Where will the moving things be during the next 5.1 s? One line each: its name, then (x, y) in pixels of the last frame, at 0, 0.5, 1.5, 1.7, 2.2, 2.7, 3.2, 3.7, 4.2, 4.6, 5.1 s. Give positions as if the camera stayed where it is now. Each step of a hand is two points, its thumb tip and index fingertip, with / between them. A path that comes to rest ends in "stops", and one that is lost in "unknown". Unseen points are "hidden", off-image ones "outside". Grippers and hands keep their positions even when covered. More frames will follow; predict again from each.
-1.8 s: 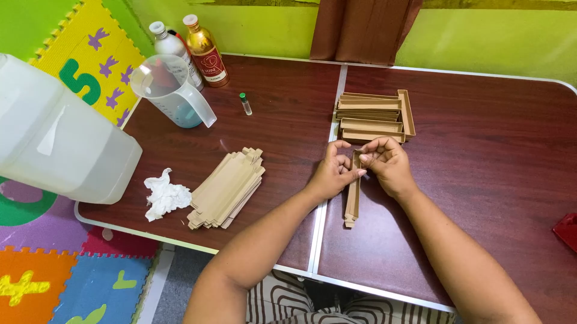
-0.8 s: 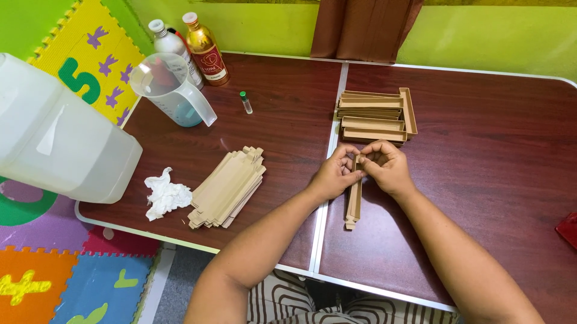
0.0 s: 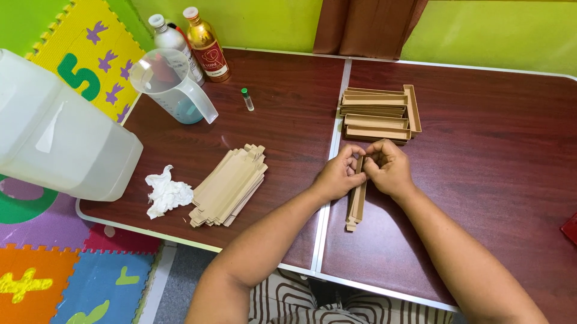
narrow folded cardboard tray: (357, 193) (357, 193) (349, 158) (347, 155) (346, 156) (345, 157) (368, 135) (373, 148) (368, 150) (371, 149) (374, 152)
left hand: (363, 177)/(363, 153) (363, 177)/(365, 154) (348, 146)/(333, 134) (332, 141)/(332, 137) (329, 143)/(331, 140) (341, 158)/(352, 133) (342, 146)/(343, 134) (363, 171)/(360, 160) (367, 165)/(362, 132) (361, 162)/(366, 139) (367, 164)/(374, 145)
right hand: (368, 158)/(369, 148) (369, 160)/(368, 146) (344, 172)/(345, 145) (350, 171)/(348, 143) (351, 173)/(344, 146) (355, 171)/(347, 149) (375, 147)/(407, 114) (386, 141)/(405, 121) (371, 156)/(388, 140) (371, 157)/(381, 144) (374, 159)/(380, 150)

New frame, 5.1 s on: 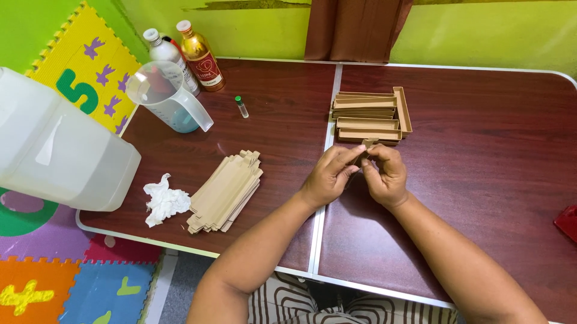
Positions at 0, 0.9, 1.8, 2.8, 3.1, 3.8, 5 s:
narrow folded cardboard tray: (364, 154) (361, 157) (358, 159) (361, 161) (359, 161) (359, 160) (343, 155)
left hand: (357, 166)/(362, 147) (357, 166)/(364, 149) (357, 166)/(356, 145) (361, 168)/(365, 149) (359, 167)/(365, 148) (360, 167)/(365, 148) (351, 159)/(340, 136)
right hand: (365, 161)/(370, 152) (362, 161)/(366, 153) (362, 158)/(367, 147) (366, 157)/(368, 155) (363, 157)/(367, 153) (362, 154)/(366, 152) (343, 173)/(345, 137)

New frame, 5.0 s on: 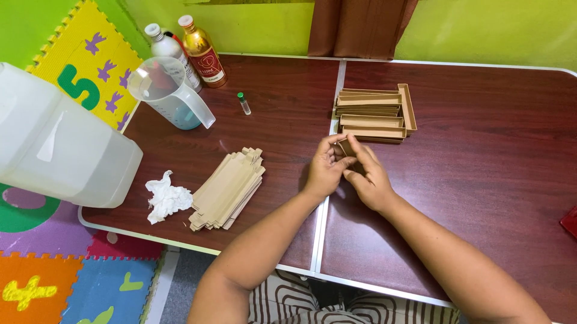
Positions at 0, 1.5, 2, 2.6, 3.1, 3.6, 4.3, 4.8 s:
narrow folded cardboard tray: (348, 153) (339, 154) (338, 155) (353, 144) (357, 139) (353, 137) (374, 120) (364, 131)
left hand: (355, 157)/(345, 134) (335, 152)/(336, 148) (335, 154)/(337, 150) (321, 144)/(324, 135) (331, 150)/(332, 134) (327, 144)/(326, 128) (329, 146)/(324, 127) (334, 144)/(325, 120)
right hand: (347, 171)/(350, 134) (353, 171)/(343, 149) (352, 169)/(344, 153) (366, 152)/(367, 140) (371, 152)/(384, 122) (376, 145)/(388, 118) (394, 132)/(401, 116) (387, 138)/(390, 121)

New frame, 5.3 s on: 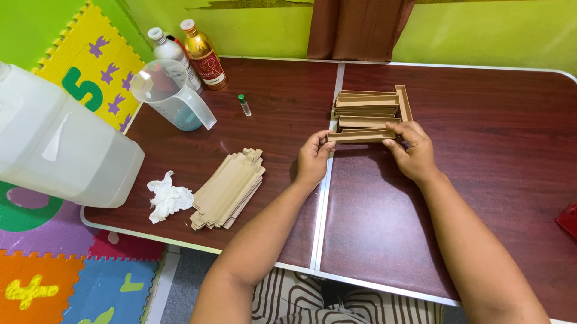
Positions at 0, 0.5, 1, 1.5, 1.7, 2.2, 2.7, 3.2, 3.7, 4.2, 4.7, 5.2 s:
narrow folded cardboard tray: (361, 136) (380, 120) (372, 123) stops
stack of flat cardboard blanks: (227, 189) (227, 189) (227, 189) (227, 189) (227, 189) (227, 189) (227, 189) (227, 189) (235, 189) (241, 168) (263, 144) (260, 144)
left hand: (332, 142)/(331, 131) (342, 155)/(333, 130) (348, 163)/(344, 134) (352, 165)/(347, 134) (351, 164)/(344, 134) (352, 162)/(342, 131) (338, 144)/(334, 125) (338, 141)/(332, 124) (254, 207)/(232, 181) (258, 175)/(250, 157) (285, 151)/(279, 133) (269, 145)/(262, 138)
right hand: (384, 140)/(386, 123) (403, 126)/(407, 114) (400, 128)/(403, 115) (397, 128)/(406, 114) (397, 127)/(408, 115) (392, 131)/(407, 114) (362, 154)/(362, 152) (362, 161)/(369, 157) (365, 158)/(370, 153) (366, 158)/(370, 151) (367, 159)/(371, 152) (371, 163)/(372, 152)

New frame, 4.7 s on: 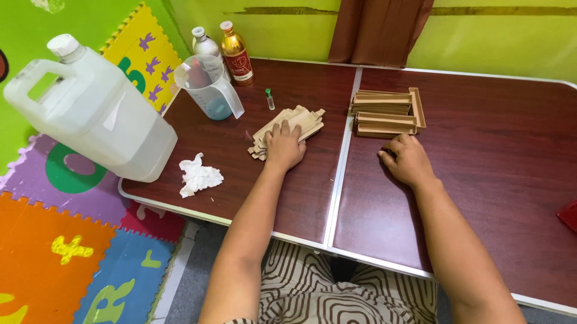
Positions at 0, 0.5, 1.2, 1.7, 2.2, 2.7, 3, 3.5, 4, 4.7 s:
single flat cardboard blank: hidden (282, 126) (282, 126) (280, 117) (272, 110) (340, 120) (389, 145) (386, 134) (371, 140) (370, 144)
left hand: (304, 143)/(298, 127) (290, 136)/(283, 131) (284, 134)/(281, 129) (271, 131)/(272, 128) (259, 123)/(256, 124) (330, 126)/(334, 123) (369, 153)/(375, 155) (350, 144)/(347, 130) (357, 145)/(355, 146) (372, 151)/(361, 143)
right hand: (381, 154)/(385, 148) (385, 158)/(386, 148) (385, 158)/(387, 148) (386, 158)/(388, 148) (386, 158)/(387, 148) (387, 147)/(386, 147) (427, 124)/(402, 127) (399, 140)/(401, 133) (377, 155)/(379, 142) (366, 165)/(365, 157)

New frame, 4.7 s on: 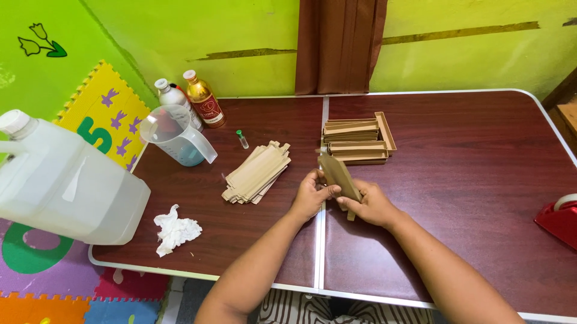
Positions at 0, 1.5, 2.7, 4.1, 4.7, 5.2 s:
single flat cardboard blank: (339, 180) (339, 174) (342, 174) (333, 170) (343, 178) (357, 188)
left hand: (342, 186)/(331, 178) (332, 182)/(332, 179) (331, 182)/(328, 174) (325, 179)/(323, 179) (325, 181)/(327, 184) (331, 185)/(331, 188)
right hand: (338, 203)/(336, 194) (340, 192)/(340, 180) (344, 191)/(346, 186) (353, 186)/(359, 184) (357, 180)/(362, 173) (364, 187)/(362, 175)

